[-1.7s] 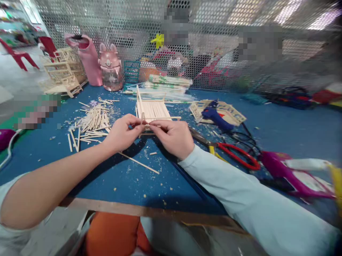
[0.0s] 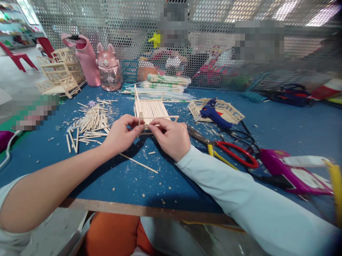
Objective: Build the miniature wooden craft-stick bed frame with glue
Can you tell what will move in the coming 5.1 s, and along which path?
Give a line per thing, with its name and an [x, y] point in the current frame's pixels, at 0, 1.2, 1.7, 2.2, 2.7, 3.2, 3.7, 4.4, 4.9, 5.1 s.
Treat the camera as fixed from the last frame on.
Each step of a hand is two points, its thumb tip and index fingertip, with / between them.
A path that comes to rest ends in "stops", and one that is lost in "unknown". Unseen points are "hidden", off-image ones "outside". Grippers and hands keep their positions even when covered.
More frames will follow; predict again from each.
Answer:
left hand: [142, 125]/[142, 126] [142, 128]/[137, 132] [141, 128]/[140, 127] [140, 127]/[140, 129] [124, 128]/[136, 125] [127, 118]/[129, 122] [130, 122]/[133, 122] [149, 135]/[143, 133] [128, 114]/[132, 113] [150, 143]/[147, 144]
right hand: [150, 125]/[148, 126] [149, 132]/[143, 130] [147, 128]/[143, 126] [145, 125]/[141, 126] [146, 126]/[141, 123] [170, 122]/[161, 121] [161, 123]/[154, 120] [149, 138]/[143, 138] [148, 152]/[147, 153] [148, 146]/[150, 142]

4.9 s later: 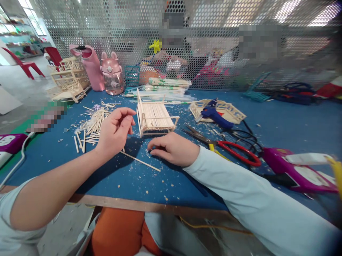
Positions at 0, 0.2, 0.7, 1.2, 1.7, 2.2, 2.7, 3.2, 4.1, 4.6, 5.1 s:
short wooden stick piece: hidden hidden hidden hidden [154, 142] [154, 123] [151, 128] stops
left hand: [132, 116]/[135, 115] [152, 143]/[150, 144] [158, 140]/[148, 143] [158, 148]/[150, 150] [158, 142]/[149, 150] [136, 131]/[139, 124] [142, 132]/[143, 127] stops
right hand: [151, 152]/[150, 153] [151, 146]/[152, 142] [150, 140]/[158, 145] [148, 145]/[161, 148] [148, 143]/[162, 149] [156, 127]/[150, 125] [154, 127]/[152, 128] [154, 128]/[150, 127] [151, 127]/[148, 126] [155, 128]/[151, 121] [152, 127]/[151, 129]

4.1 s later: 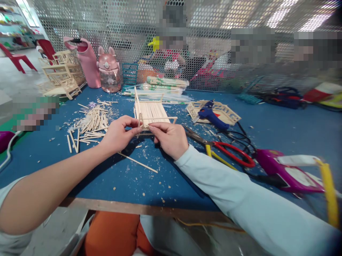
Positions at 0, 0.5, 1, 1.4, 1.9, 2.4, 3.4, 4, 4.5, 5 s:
left hand: [141, 128]/[141, 127] [141, 130]/[140, 126] [141, 129]/[142, 126] [142, 133]/[142, 125] [142, 132]/[143, 126] [141, 132]/[143, 127] [138, 131]/[146, 126] [144, 125]/[147, 126] stops
right hand: [149, 126]/[145, 125] [153, 128]/[149, 120] [150, 127]/[149, 128] [152, 129]/[146, 123] [151, 129]/[151, 132] [148, 126]/[145, 126] stops

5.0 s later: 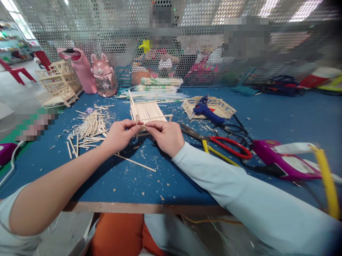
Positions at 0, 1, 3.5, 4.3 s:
blue hot glue gun: [207, 112] [207, 112] [187, 123] [183, 125]
right hand: [146, 127]/[142, 126] [152, 129]/[145, 123] [182, 127]/[192, 143] [180, 131]/[191, 145]

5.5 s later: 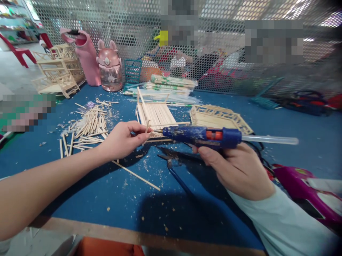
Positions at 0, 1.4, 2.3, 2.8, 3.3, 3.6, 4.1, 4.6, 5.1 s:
long wooden stick: hidden hidden hidden hidden hidden [101, 137] [156, 161] [205, 131] [172, 133]
left hand: [150, 135]/[153, 135] [145, 139]/[146, 130] [141, 140]/[143, 134] [114, 115]/[119, 104] [103, 106]/[106, 101] [107, 108]/[109, 104] [156, 168]/[143, 166] [148, 147]/[136, 142] [147, 138]/[141, 131]

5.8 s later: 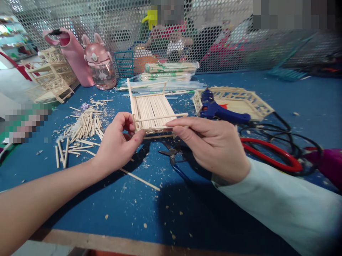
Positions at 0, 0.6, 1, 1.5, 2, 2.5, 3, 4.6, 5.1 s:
long wooden stick: [163, 127] [159, 130] [159, 131] [159, 131] [159, 131] [159, 132] [166, 128] [192, 138] hidden
left hand: [143, 132]/[135, 127] [142, 135]/[137, 129] [142, 132]/[140, 128] [142, 133]/[141, 121] [146, 130]/[141, 108] [147, 128]/[143, 113] [146, 129]/[143, 114] [123, 131]/[127, 106] [83, 121]/[85, 123]
right hand: [173, 126]/[164, 126] [172, 137]/[159, 133] [170, 140]/[159, 136] [170, 140]/[161, 137] [169, 140]/[160, 137] [170, 140]/[161, 137] [178, 129]/[168, 127] [213, 152]/[193, 149] unknown

